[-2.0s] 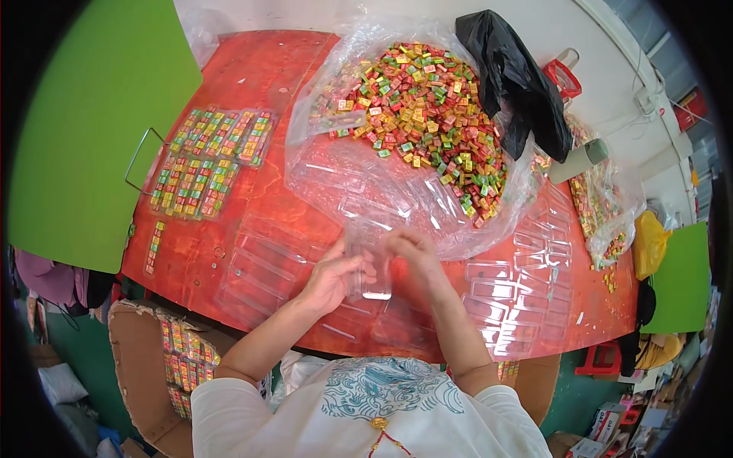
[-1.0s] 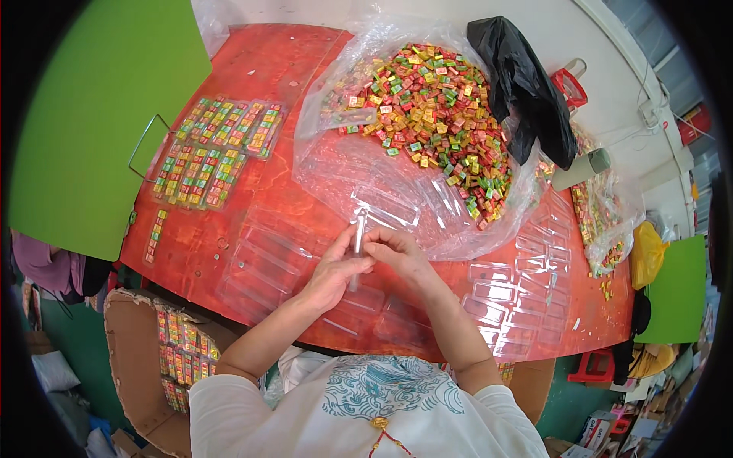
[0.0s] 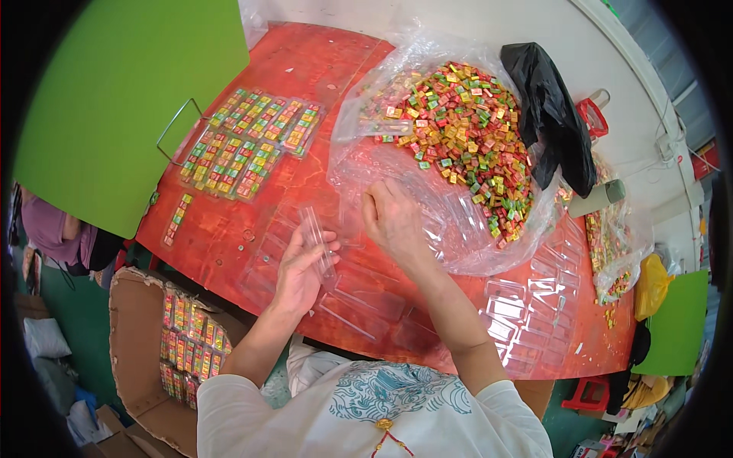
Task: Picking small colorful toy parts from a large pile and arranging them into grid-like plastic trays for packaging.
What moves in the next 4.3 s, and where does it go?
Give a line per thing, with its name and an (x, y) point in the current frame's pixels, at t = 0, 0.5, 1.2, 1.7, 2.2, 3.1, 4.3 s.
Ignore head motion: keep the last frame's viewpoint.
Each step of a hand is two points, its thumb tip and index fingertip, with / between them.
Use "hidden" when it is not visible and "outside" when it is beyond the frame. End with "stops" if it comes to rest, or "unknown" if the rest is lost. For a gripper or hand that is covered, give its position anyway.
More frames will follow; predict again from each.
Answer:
empty clear plastic tray: (318, 246) (340, 246) (360, 254) (340, 215) (340, 207) (369, 188) hidden
empty clear plastic tray: (316, 246) (338, 246) (347, 256) (267, 221) (300, 213) hidden hidden
left hand: (318, 244)/(317, 219) (344, 250)/(341, 220) (345, 252)/(356, 228) (266, 216)/(273, 210) (287, 209)/(300, 201) (334, 195)/(351, 193) (335, 236)/(344, 205)
right hand: (369, 196)/(373, 195) (358, 212)/(366, 210) (367, 239)/(365, 246) (342, 234)/(346, 231) (358, 215)/(361, 208) (388, 194)/(392, 190) (396, 277)/(398, 269)

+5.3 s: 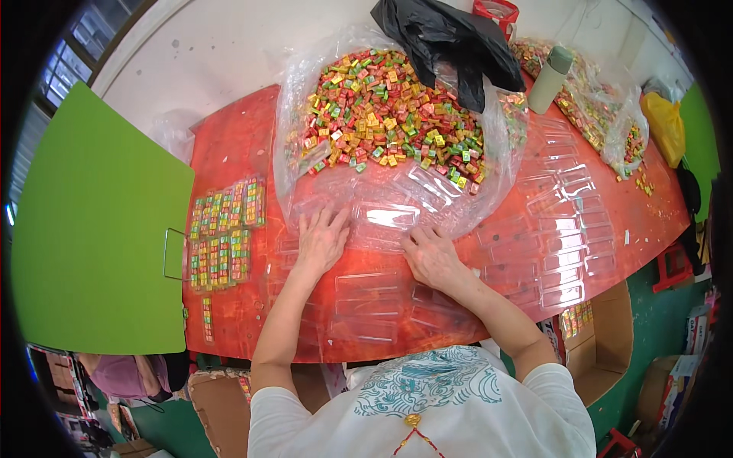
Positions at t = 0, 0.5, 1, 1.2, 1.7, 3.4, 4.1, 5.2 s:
clear plastic tray with colorful pieces: (433, 187) (433, 187) (433, 187) (433, 187) (433, 187) (421, 186) (420, 178) (420, 178)
left hand: (345, 232)/(345, 207) (331, 231)/(327, 207) (329, 233)/(319, 210) (335, 207)/(322, 182) (345, 194)/(339, 177) (407, 232)/(397, 201) (421, 214)/(428, 187) (450, 184)/(456, 177)
right hand: (409, 253)/(408, 244) (420, 252)/(418, 242) (422, 254)/(419, 243) (423, 254)/(419, 243) (433, 249)/(433, 240) (413, 190)/(408, 178) (472, 180)/(464, 173) (478, 191)/(481, 182)

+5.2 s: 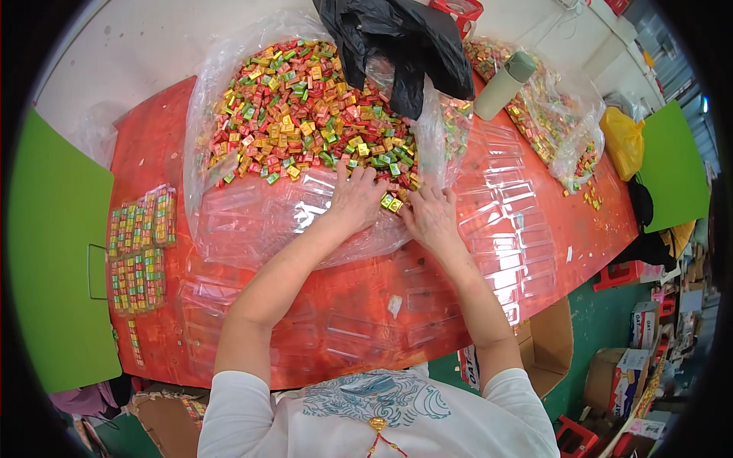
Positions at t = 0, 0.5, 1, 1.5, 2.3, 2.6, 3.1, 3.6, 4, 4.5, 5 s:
left hand: (374, 196)/(382, 188) (380, 198)/(381, 189) (359, 193)/(360, 173) (354, 200)/(355, 179) (372, 198)/(376, 183) (366, 200)/(373, 184) (365, 196)/(376, 184) (375, 204)/(385, 190) (378, 206)/(388, 191) stops
right hand: (406, 206)/(410, 196) (412, 199)/(418, 191) (393, 203)/(396, 194) (381, 196)/(382, 186) (388, 200)/(389, 192) (382, 201)/(386, 191) (395, 199)/(388, 186) (409, 213)/(413, 198) (402, 214)/(404, 200) (404, 214)/(407, 201) (402, 207)/(406, 201)

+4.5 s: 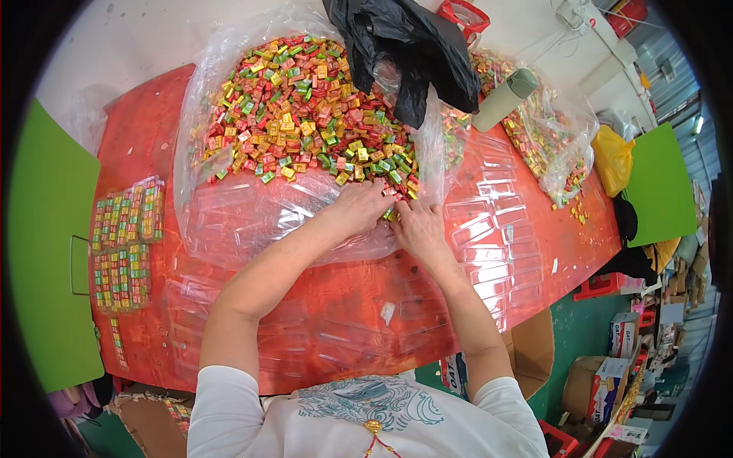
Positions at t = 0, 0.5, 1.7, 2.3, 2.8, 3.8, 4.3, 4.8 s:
left hand: (376, 212)/(384, 201) (375, 212)/(383, 201) (369, 203)/(379, 191) (297, 194)/(306, 173) (299, 186)/(305, 174) (302, 201)/(308, 188) (322, 213)/(333, 202) (321, 214)/(332, 203)
right hand: (397, 221)/(401, 209) (396, 215)/(401, 209) (393, 207)/(394, 193) (327, 197)/(330, 180) (365, 200)/(368, 191) (352, 191)/(348, 179) (365, 193)/(364, 187) (352, 211)/(351, 207)

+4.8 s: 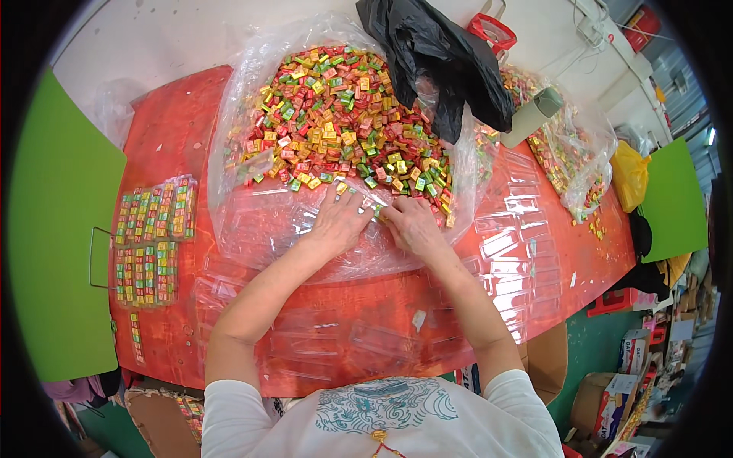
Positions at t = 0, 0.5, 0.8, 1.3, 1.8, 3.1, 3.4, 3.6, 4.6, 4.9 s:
clear plastic tray with colorful pieces: (363, 202) (363, 202) (363, 202) (363, 202) (363, 202) (352, 203) (344, 195) (350, 194) (372, 224) (353, 226)
left hand: (358, 221)/(368, 211) (357, 225)/(364, 215) (363, 227)/(377, 213) (363, 225)/(374, 212) (337, 202)/(343, 186) (334, 195)/(344, 180) (321, 177)/(326, 161) (323, 183)/(329, 165) (355, 202)/(359, 191) (329, 214)/(335, 204)
right hand: (389, 221)/(387, 216) (380, 217)/(382, 210) (396, 224)/(397, 219) (406, 204)/(408, 198) (390, 211)/(384, 206) (376, 216)/(375, 198) (370, 213)/(372, 192) (376, 209)/(377, 192) (400, 222)/(402, 224) (404, 222)/(397, 213)

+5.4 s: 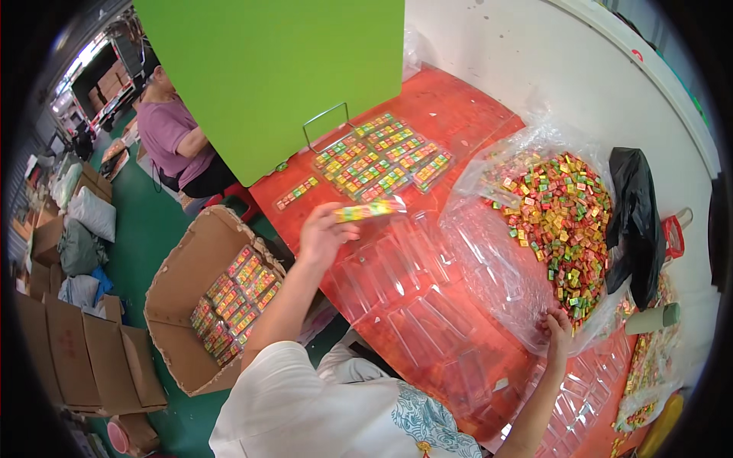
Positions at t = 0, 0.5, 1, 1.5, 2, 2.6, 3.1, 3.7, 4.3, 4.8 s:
clear plastic tray with colorful pieces: (369, 211) (291, 191) (282, 188) (308, 192) stops
left hand: (333, 213)/(339, 204) (267, 197)/(268, 190) (262, 194)/(255, 184) (299, 198)/(298, 176) (477, 277)/(493, 267) (511, 262)/(522, 255) (512, 251)/(521, 244) (503, 255)/(506, 243) (497, 255)/(506, 242) (503, 261)/(511, 254)
right hand: (550, 315)/(549, 311) (550, 315)/(549, 311) (527, 314)/(530, 307) (540, 316)/(543, 313) (523, 287)/(527, 285) (531, 264)/(539, 255) (529, 268)/(535, 257) (521, 273)/(526, 264) (531, 286)/(538, 277) (531, 283)/(538, 278)

